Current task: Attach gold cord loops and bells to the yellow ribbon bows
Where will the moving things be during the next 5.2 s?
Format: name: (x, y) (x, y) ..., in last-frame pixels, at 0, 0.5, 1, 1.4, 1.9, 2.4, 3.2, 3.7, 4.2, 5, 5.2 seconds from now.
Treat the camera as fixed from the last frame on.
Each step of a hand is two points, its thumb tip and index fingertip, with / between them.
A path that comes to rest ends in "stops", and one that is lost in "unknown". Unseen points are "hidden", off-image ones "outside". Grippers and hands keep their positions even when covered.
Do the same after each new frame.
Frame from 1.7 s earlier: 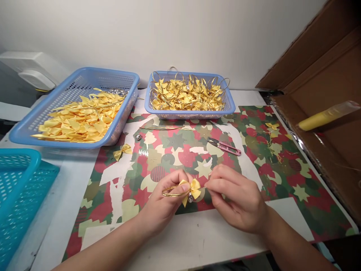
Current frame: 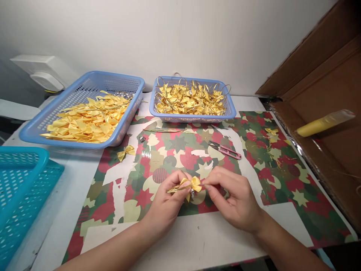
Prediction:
yellow ribbon bow with bell and gold cord loop: (191, 186) (191, 184) (191, 184) (185, 178) (190, 184) (188, 181) (189, 180) (191, 185) (192, 185) (195, 180) (198, 182)
left hand: (192, 183)/(186, 194) (191, 180)/(185, 191) (194, 181)/(185, 192) (186, 176)/(179, 188) (191, 181)/(184, 194) (187, 177)/(182, 190) (185, 177)/(181, 189) (192, 184)/(191, 194) (193, 182)/(193, 192) (194, 178)/(191, 189) (195, 179)/(190, 190)
right hand: (210, 185)/(203, 194) (206, 184)/(199, 193) (204, 183)/(198, 192) (203, 180)/(197, 179) (199, 183)/(198, 190) (197, 185)/(197, 194) (193, 193)/(198, 195) (198, 181)/(193, 185) (201, 179)/(199, 187) (238, 166)/(237, 169) (244, 166)/(244, 171)

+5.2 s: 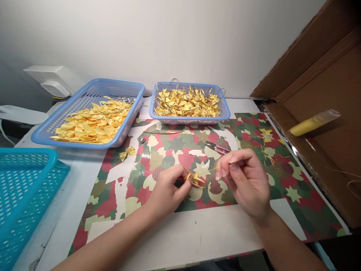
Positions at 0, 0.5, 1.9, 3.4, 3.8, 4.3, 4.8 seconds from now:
left hand: (192, 176)/(187, 187) (192, 179)/(185, 188) (192, 178)/(183, 188) (191, 180)/(188, 173) stops
right hand: (233, 162)/(232, 165) (219, 159)/(214, 154) (201, 184)/(201, 193) (204, 179)/(199, 187) (205, 180)/(203, 190) (205, 180)/(205, 193) (206, 182)/(208, 195)

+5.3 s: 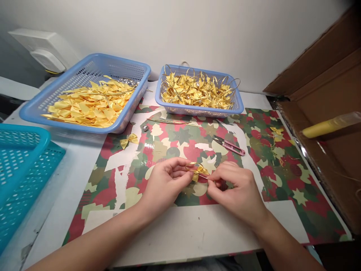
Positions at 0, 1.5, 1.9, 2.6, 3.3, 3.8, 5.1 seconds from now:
yellow ribbon bow with bell and gold cord loop: (199, 172) (195, 167) (197, 165) (196, 166) (199, 167) stops
left hand: (197, 172)/(194, 168) (193, 162)/(187, 160) (196, 167)/(190, 167) (196, 170)/(187, 170) (197, 172)/(187, 175) stops
right hand: (215, 179)/(216, 191) (202, 176)/(201, 182) (203, 175)/(201, 181) (203, 176)/(202, 181) (202, 177)/(201, 182) (199, 177)/(199, 182) (199, 176)/(196, 177)

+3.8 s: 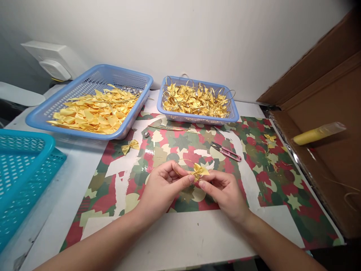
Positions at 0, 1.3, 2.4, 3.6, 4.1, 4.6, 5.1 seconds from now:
left hand: (196, 175)/(185, 179) (197, 177)/(186, 181) (193, 174)/(195, 178) (190, 174)/(190, 180) (190, 175)/(190, 176) (190, 175)/(190, 179) (192, 177)/(193, 182)
right hand: (199, 182)/(199, 187) (198, 182)/(195, 183) (201, 181)/(200, 186) (195, 190)/(195, 196) (195, 190)/(195, 196) (195, 190)/(195, 196) (195, 187)/(196, 194)

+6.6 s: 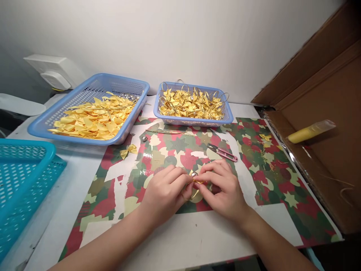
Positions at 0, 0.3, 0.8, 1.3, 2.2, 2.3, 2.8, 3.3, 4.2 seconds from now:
yellow ribbon bow with bell and gold cord loop: (195, 181) (193, 182) (193, 180) (194, 179) (189, 181) (190, 180) (188, 197) stops
left hand: (190, 181)/(192, 185) (189, 180)/(189, 186) (187, 180)/(188, 186) (188, 180)/(188, 187) (182, 185)/(183, 190) (182, 183)/(183, 187) (173, 181)/(197, 174) (196, 180)/(200, 184) (197, 180)/(198, 193)
right hand: (200, 180)/(194, 182) (201, 179)/(195, 185) (205, 180)/(199, 185) (198, 179)/(195, 185) (230, 160)/(227, 164) (228, 161)/(225, 165) (219, 169)/(217, 175) (227, 162)/(224, 169) (218, 165)/(212, 172)

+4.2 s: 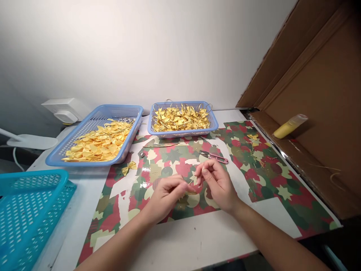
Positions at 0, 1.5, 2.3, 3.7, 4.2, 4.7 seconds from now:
yellow ribbon bow with bell and gold cord loop: (182, 202) (182, 202) (187, 187) (188, 183) (187, 185) (187, 188)
left hand: (189, 185)/(192, 197) (189, 189)/(190, 193) (185, 180)/(193, 184) (188, 177)/(184, 177) (187, 178)/(189, 180) (189, 181)/(189, 178)
right hand: (203, 169)/(201, 176) (193, 185)/(194, 190) (194, 178)/(196, 184) (193, 177)/(195, 183) stops

